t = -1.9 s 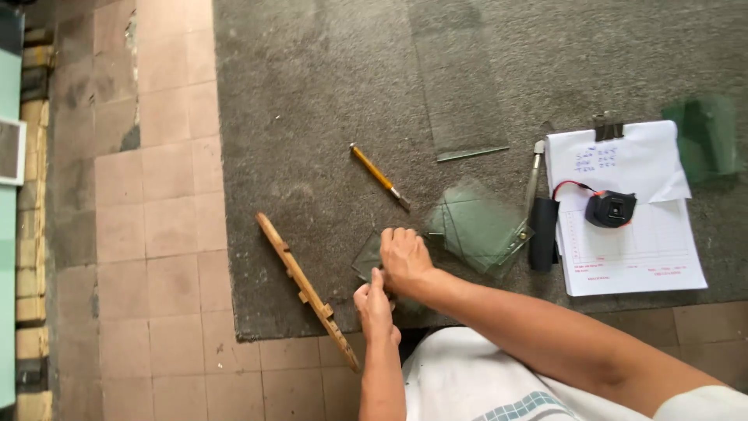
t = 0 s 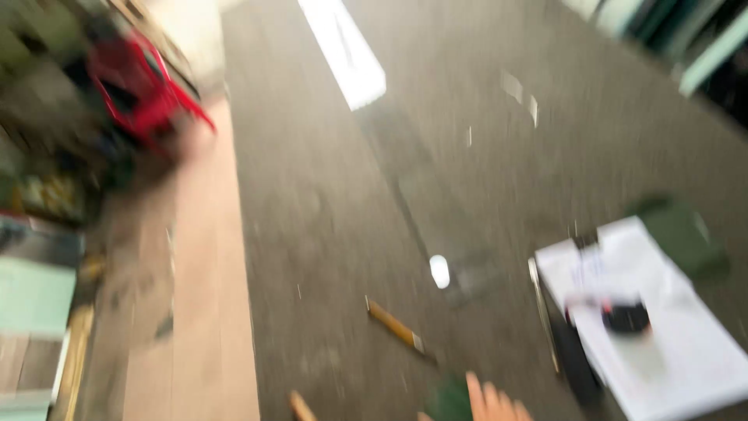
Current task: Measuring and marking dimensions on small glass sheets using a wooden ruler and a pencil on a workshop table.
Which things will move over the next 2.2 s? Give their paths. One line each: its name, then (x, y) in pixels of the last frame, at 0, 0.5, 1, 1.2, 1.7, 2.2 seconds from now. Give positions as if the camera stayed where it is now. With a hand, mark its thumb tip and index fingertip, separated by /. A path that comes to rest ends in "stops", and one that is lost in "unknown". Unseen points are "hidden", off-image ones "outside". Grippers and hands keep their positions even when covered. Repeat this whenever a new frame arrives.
stack of small green glass sheets: (453, 400) (455, 392) (457, 384) (451, 390) (451, 400) (471, 395)

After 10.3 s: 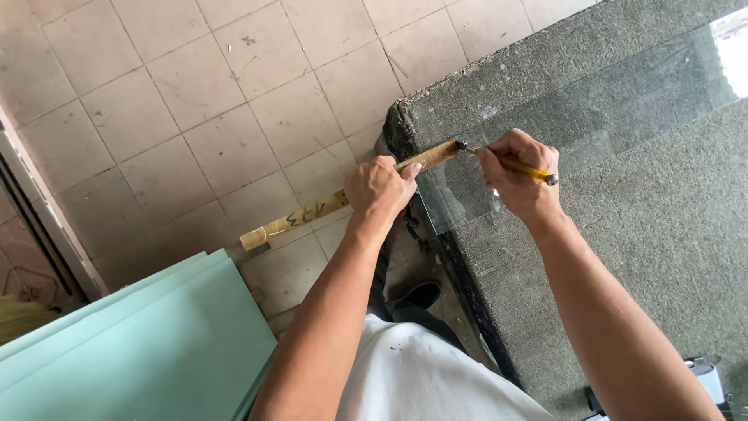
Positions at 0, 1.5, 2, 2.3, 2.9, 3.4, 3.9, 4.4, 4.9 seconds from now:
wooden ruler: (348, 195) (413, 226) (337, 265) (515, 285) (336, 244) (352, 209) (354, 210) (358, 218) (384, 278)
yellow pencil-style glass cutter: (508, 163) (559, 298) (598, 416) outside (604, 322) (510, 184) (503, 176) (502, 183) (529, 259)
small clear glass rectangle: hidden hidden hidden (538, 311) (559, 314) stops
left hand: (411, 167)/(396, 179) (447, 225)/(409, 227) (367, 219)/(364, 228) (552, 293)/(536, 281) (402, 199)/(379, 217) (419, 178)/(395, 187) (425, 177)/(399, 188) (426, 188)/(403, 198) (459, 244)/(428, 252)
right hand: (484, 154)/(485, 155) (536, 280)/(544, 286) (572, 385)/(578, 395) (661, 395)/(667, 402) (576, 297)/(580, 304) (489, 174)/(495, 179) (483, 164)/(490, 169) (485, 175)/(492, 179) (510, 247)/(515, 252)

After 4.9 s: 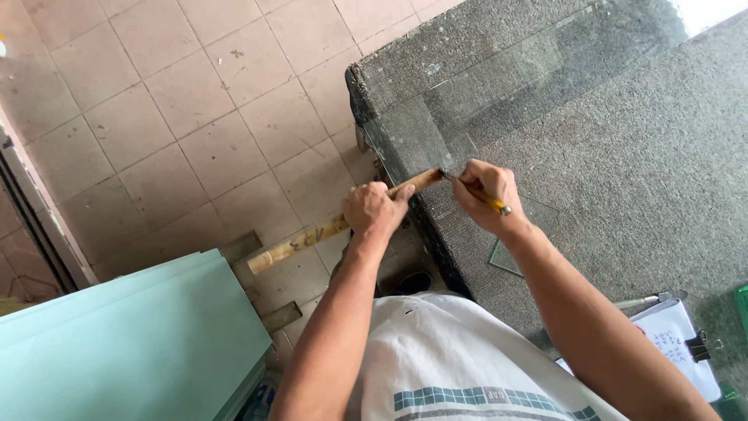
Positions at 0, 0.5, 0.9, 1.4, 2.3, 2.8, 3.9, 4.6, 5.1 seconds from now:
wooden ruler: (346, 221) (366, 191) (316, 225) (212, 244) (466, 231) (312, 181) (319, 171) (372, 211) (310, 211)
yellow pencil-style glass cutter: (477, 193) (524, 280) (580, 299) (484, 333) (629, 319) (498, 177) (447, 122) (492, 222) (567, 331)
left hand: (410, 182)/(387, 197) (382, 155)/(380, 161) (336, 181)/(334, 191) (259, 236)/(260, 248) (532, 202)/(490, 213) (366, 146)/(352, 160) (380, 137)/(360, 151) (416, 187)/(380, 194) (333, 172)/(332, 180)
right hand: (460, 184)/(464, 188) (499, 260)/(504, 269) (557, 276)/(559, 283) (500, 322)/(499, 334) (601, 288)/(607, 299) (473, 166)/(483, 166) (431, 117)/(437, 119) (475, 208)/(482, 210) (541, 303)/(546, 312)

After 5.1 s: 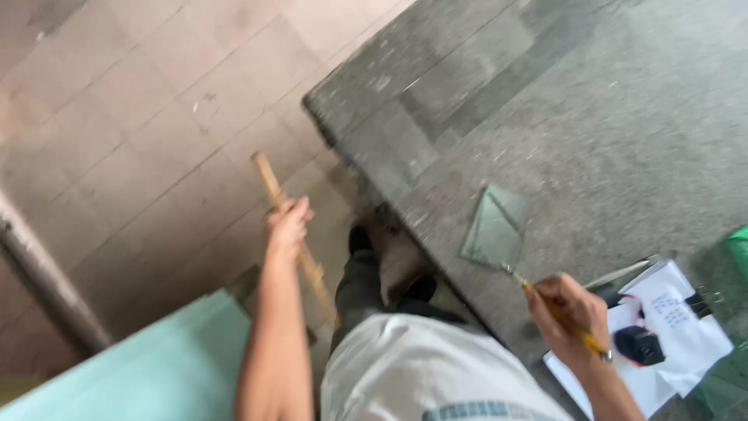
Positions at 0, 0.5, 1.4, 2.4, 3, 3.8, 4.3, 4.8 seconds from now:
wooden ruler: (297, 240) (470, 224) (291, 195) (325, 241) (330, 223) (397, 227) (293, 189) (292, 187)
yellow pencil-style glass cutter: (557, 312) (611, 308) (403, 128) (445, 190) (536, 309) (573, 289) (422, 136) (400, 121)
left hand: (312, 199)/(312, 206) (509, 213)/(476, 209) (340, 149)/(325, 169) (379, 197)/(361, 213) (339, 173)/(343, 183) (446, 169)/(425, 202) (342, 145)/(329, 161) (341, 143)/(327, 159)
right hand: (529, 290)/(535, 298) (582, 278)/(588, 287) (385, 126)/(392, 125) (424, 185)/(430, 184) (504, 283)/(514, 292) (549, 266)/(552, 273) (404, 131)/(412, 131) (383, 118)/(388, 120)

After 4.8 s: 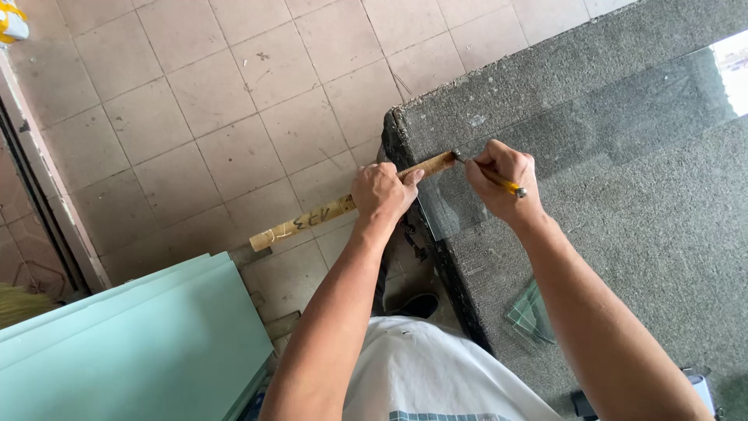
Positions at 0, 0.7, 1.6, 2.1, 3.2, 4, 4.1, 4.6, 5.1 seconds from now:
wooden ruler: (352, 201) (368, 239) (363, 244) (537, 309) (348, 202) (369, 246) (375, 265) (401, 235) (453, 269)
yellow pencil-style glass cutter: (491, 174) (509, 219) (573, 395) outside (492, 178) (510, 226) (516, 247) (564, 357) outside
long clear glass strip: (590, 134) (590, 134) (590, 134) (590, 134) (590, 134) (590, 134) (590, 134) (650, 133) (712, 187)
left hand: (417, 173)/(395, 182) (434, 212)/(412, 220) (386, 204)/(380, 212) (570, 320)/(551, 303) (412, 171)/(392, 181) (440, 217)/(410, 229) (449, 230)/(414, 242) (424, 195)/(420, 203) (479, 263)/(476, 262)
right hand: (473, 165)/(479, 169) (492, 210)/(498, 211) (546, 374)/(563, 395) (630, 391)/(634, 398) (471, 168)/(478, 171) (492, 216)/(497, 219) (497, 236)/(503, 237) (537, 334)/(547, 349) (620, 410)/(619, 418)

